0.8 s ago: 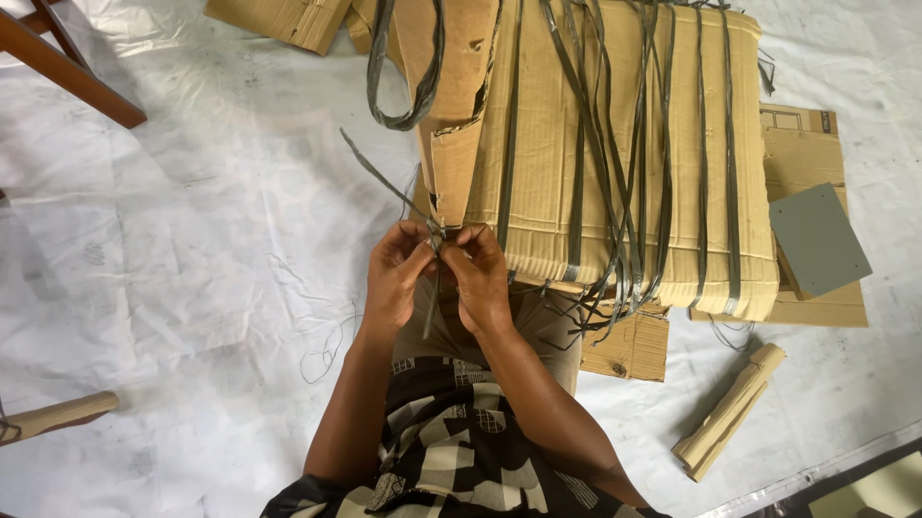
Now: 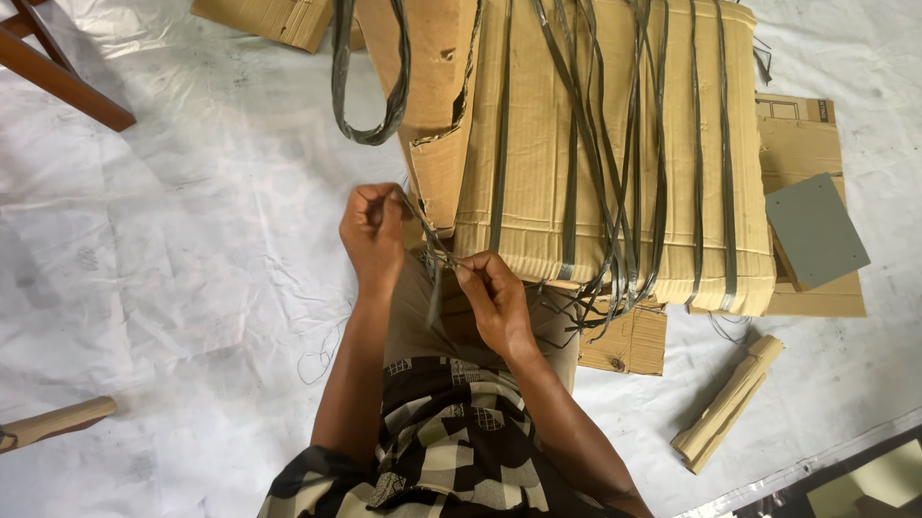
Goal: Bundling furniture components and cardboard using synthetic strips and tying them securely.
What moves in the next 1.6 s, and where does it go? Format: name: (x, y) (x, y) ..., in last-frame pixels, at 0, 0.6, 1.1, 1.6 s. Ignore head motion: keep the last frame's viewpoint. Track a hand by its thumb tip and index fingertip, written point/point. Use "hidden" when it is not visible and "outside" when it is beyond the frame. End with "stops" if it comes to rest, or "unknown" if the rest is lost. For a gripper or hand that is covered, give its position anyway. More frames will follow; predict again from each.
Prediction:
dark gray synthetic tying strip: (435, 243) (427, 243) (417, 235) (411, 230)
left hand: (394, 196)/(396, 192) (377, 166)/(377, 162) (438, 231)/(421, 199) (446, 239)/(421, 197)
right hand: (464, 267)/(455, 269) (455, 275)/(448, 271) (446, 273)/(440, 266) (528, 235)/(523, 231)

